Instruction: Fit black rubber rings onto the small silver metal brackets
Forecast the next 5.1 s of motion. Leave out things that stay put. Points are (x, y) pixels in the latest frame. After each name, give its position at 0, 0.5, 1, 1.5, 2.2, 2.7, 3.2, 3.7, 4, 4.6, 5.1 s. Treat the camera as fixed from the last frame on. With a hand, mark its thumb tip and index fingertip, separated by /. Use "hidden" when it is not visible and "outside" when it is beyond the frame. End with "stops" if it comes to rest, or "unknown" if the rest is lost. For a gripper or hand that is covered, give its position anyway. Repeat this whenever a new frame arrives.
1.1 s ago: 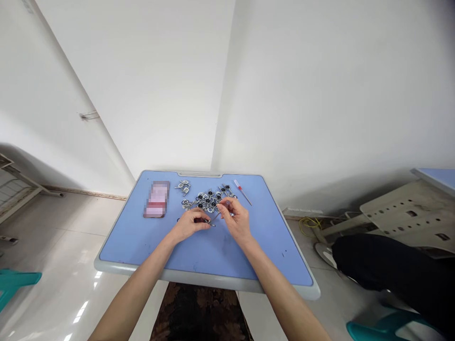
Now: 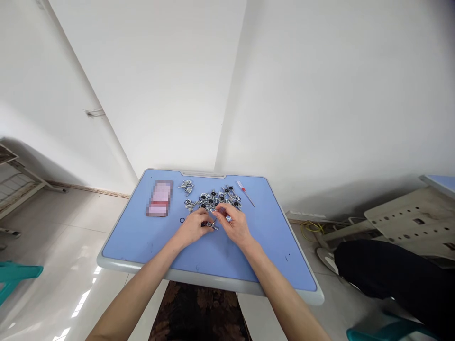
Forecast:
right hand: (216, 211)/(215, 211) (220, 210)/(212, 205) (217, 211)/(213, 206) (215, 210)/(212, 210) (215, 211)/(214, 207) (212, 210)/(214, 207) (215, 209)/(212, 198) (217, 209)/(213, 199) (214, 209)/(215, 201) (213, 210)/(211, 202) (213, 211)/(211, 198)

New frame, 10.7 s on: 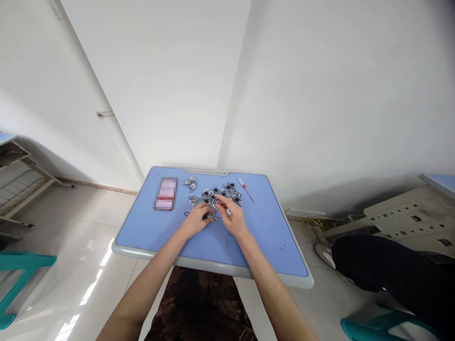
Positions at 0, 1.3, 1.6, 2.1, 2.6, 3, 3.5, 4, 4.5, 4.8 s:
right hand: (219, 205)/(214, 196) (214, 199)/(213, 193) (211, 202)/(210, 197) (211, 202)/(205, 196) (218, 202)/(210, 193) (214, 202)/(215, 203) (214, 203)/(212, 205) (217, 205)/(211, 206) (211, 203)/(215, 206) (211, 200)/(217, 204)

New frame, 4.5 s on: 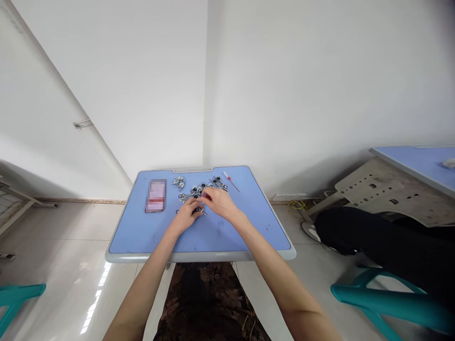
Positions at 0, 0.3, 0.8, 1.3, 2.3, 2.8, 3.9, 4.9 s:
right hand: (199, 198)/(204, 200) (199, 195)/(205, 198) (199, 198)/(203, 199) (200, 197)/(203, 199) (199, 196)/(196, 192) stops

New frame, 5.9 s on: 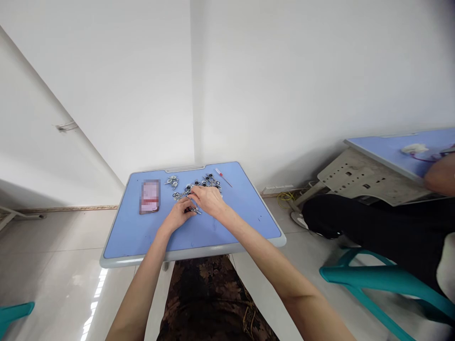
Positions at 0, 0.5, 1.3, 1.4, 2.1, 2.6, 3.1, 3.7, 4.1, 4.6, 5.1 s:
right hand: (191, 194)/(193, 195) (191, 195)/(193, 195) (193, 191)/(196, 191) (193, 192)/(196, 193) (199, 195)/(197, 199) (196, 195)/(200, 197) (195, 195)/(193, 192) (199, 196)/(191, 190) (197, 196)/(194, 193) (196, 193)/(194, 189) (190, 187)/(190, 183)

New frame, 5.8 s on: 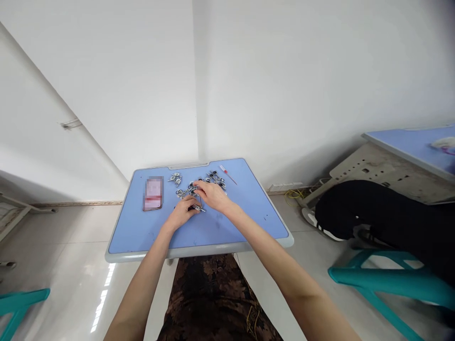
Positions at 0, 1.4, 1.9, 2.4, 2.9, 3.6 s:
right hand: (197, 190)/(193, 186) (204, 195)/(193, 191) (201, 195)/(196, 190) (198, 198)/(188, 192) stops

